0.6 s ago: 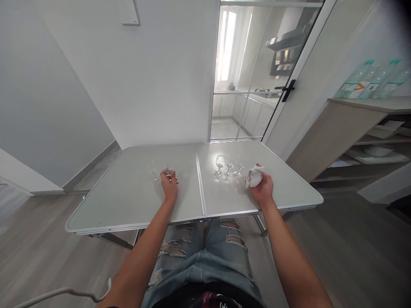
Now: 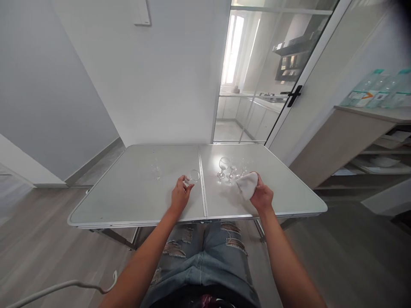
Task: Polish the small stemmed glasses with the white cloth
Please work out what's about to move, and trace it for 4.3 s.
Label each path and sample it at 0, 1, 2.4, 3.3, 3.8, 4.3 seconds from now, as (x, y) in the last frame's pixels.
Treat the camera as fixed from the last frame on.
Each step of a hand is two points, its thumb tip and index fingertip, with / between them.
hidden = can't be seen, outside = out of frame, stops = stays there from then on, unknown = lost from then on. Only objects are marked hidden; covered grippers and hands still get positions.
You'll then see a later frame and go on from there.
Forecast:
white cloth: (248, 184) (205, 182) (205, 181) (210, 173) (203, 176) (205, 178)
small clear stemmed glass: (191, 179) (200, 183) (200, 183) (196, 182) (193, 180) (197, 183)
left hand: (192, 184)/(186, 177) (199, 192)/(197, 182) (200, 192)/(197, 182) (197, 189)/(192, 181) (194, 187)/(189, 179) (196, 190)/(193, 181)
right hand: (254, 182)/(252, 173) (210, 185)/(212, 182) (212, 185)/(215, 182) (216, 172)/(219, 173) (207, 176)/(208, 177) (206, 173)/(207, 173)

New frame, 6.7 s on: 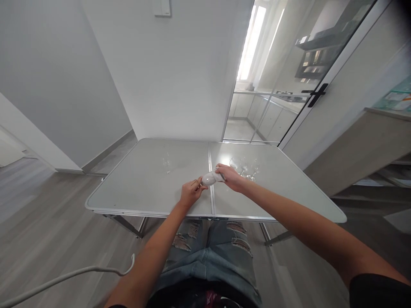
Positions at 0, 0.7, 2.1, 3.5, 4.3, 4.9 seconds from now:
white cloth: (213, 178) (212, 182) (219, 165) (209, 179) (211, 179) (204, 181)
small clear stemmed glass: (207, 180) (209, 184) (198, 173) (205, 177) (207, 177) (202, 180)
left hand: (206, 187)/(204, 179) (208, 189)/(207, 181) (196, 180)/(196, 172) (203, 183)/(202, 192) (202, 183)/(200, 188) (203, 186)/(201, 188)
right hand: (217, 174)/(219, 172) (225, 185)/(223, 190) (218, 172)/(217, 171) (208, 184)/(209, 170) (217, 170)/(212, 165) (199, 176)/(205, 180)

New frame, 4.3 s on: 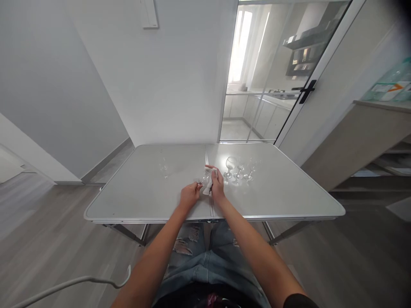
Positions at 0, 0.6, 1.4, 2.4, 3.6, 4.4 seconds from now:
white cloth: (208, 181) (201, 184) (200, 175) (209, 172) (197, 180) (194, 178)
small clear stemmed glass: (204, 180) (200, 182) (194, 173) (206, 173) (194, 180) (193, 179)
left hand: (200, 186)/(199, 191) (201, 188)/(199, 191) (191, 182)/(193, 187) (200, 187)/(197, 194) (192, 184)/(193, 189) (192, 184)/(193, 189)
right hand: (213, 172)/(208, 167) (197, 179)/(203, 182) (203, 169)/(196, 168) (209, 168)/(206, 171) (199, 178)/(198, 173) (199, 182)/(192, 175)

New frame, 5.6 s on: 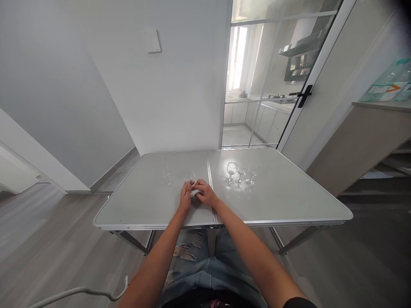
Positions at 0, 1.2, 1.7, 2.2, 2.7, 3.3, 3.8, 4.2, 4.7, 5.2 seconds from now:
left hand: (190, 185)/(194, 183) (189, 184)/(190, 180) (194, 186)/(186, 178) unknown
right hand: (198, 193)/(191, 192) (198, 192)/(192, 190) (199, 187)/(197, 184) (198, 191)/(199, 188) (197, 195)/(197, 193) (197, 191)/(197, 188) (196, 193)/(195, 190) (198, 183)/(196, 181) (193, 196)/(190, 193) (197, 192)/(195, 187)

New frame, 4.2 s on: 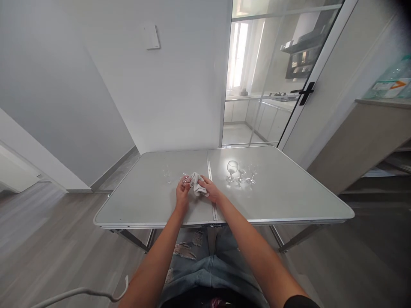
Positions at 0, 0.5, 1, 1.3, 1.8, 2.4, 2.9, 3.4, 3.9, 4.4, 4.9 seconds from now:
white cloth: (198, 184) (193, 194) (198, 191) (196, 190) (197, 186) (198, 186) (200, 185) (200, 181) stops
right hand: (198, 182)/(196, 180) (194, 195)/(191, 192) (197, 191)/(195, 186) (198, 192)/(194, 191) (196, 188)/(195, 182) (196, 187)/(196, 183) (198, 183)/(199, 180) (199, 181)/(198, 178) (196, 184)/(196, 180) (197, 185)/(198, 173) (198, 185)/(199, 173)

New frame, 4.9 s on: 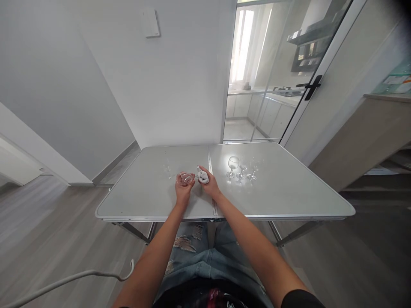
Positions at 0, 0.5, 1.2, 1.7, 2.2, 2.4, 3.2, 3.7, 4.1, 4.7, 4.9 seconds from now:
white cloth: (203, 175) (204, 178) (200, 178) (204, 181) (242, 182) (242, 180) (243, 179) (243, 180) (254, 186) (257, 192) (243, 192)
small clear stemmed glass: (187, 178) (185, 178) (187, 174) (198, 173) (237, 173) (237, 172) (239, 171) (240, 171) (237, 175) stops
left hand: (194, 180)/(186, 175) (192, 179)/(184, 175) (194, 179)/(184, 169) (199, 184)/(190, 171) (197, 180)/(195, 177) (198, 181)/(197, 177) (198, 181)/(197, 178) (192, 179)/(191, 178) (171, 176)/(172, 178) (172, 169)/(167, 168) (179, 171)/(176, 169)
right hand: (199, 180)/(199, 168) (200, 179)/(199, 177) (197, 182)/(196, 176) (200, 181)/(201, 183) (237, 181)/(238, 186) (237, 179)/(239, 184) (238, 179)/(240, 180) (240, 181)/(241, 182) (249, 185)/(252, 180) (258, 187)/(259, 185) (249, 189)/(250, 183)

